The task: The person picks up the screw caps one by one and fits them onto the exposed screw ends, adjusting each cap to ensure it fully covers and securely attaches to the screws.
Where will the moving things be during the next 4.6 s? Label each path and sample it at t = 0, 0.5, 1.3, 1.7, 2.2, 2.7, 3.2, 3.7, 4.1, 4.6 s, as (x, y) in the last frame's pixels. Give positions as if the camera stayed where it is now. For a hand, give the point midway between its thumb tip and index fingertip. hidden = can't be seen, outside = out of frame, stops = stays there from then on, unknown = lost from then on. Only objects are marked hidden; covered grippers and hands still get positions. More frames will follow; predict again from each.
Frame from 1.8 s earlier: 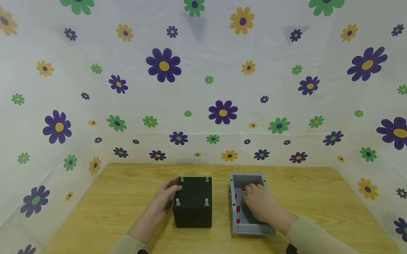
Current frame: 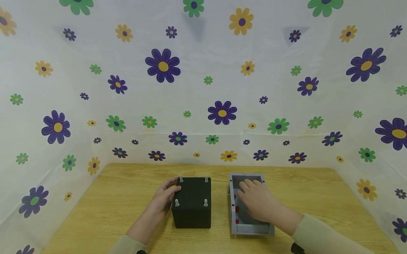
right hand: (236, 195) (233, 194) (231, 192) (227, 191) (223, 193) (222, 192) (219, 193) (215, 195) (213, 195) (209, 194)

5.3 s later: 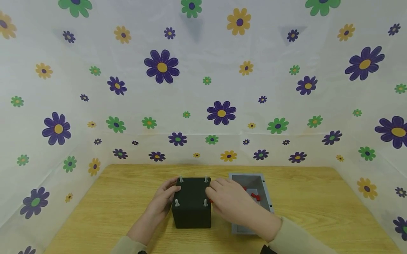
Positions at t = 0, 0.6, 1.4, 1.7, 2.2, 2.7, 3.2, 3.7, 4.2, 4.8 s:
red screw cap: (209, 201) (209, 201) (208, 201) (208, 200) (207, 199) (202, 199) (202, 200) (200, 202) (203, 197) (202, 200)
right hand: (205, 194) (203, 194) (203, 194) (203, 194) (201, 195) (196, 195) stops

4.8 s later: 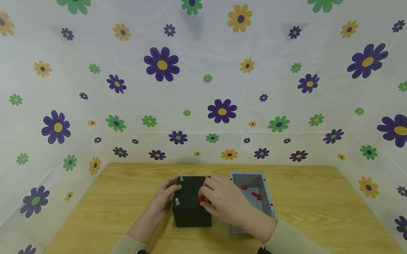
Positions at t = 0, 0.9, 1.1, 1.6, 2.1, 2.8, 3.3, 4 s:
right hand: (195, 195) (199, 196) (199, 197) (200, 196) (202, 198) (206, 198) (210, 199) (216, 200)

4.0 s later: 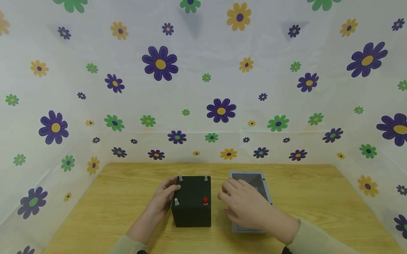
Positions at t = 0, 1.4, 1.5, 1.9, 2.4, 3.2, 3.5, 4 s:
right hand: (216, 199) (228, 198) stops

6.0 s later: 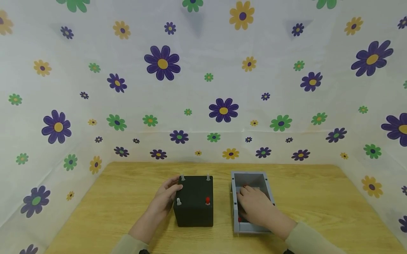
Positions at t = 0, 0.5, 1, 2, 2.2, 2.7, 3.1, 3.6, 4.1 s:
right hand: (230, 199) (231, 199) (232, 199) (233, 198) (233, 198) (234, 196) (234, 193) (234, 191) (234, 189)

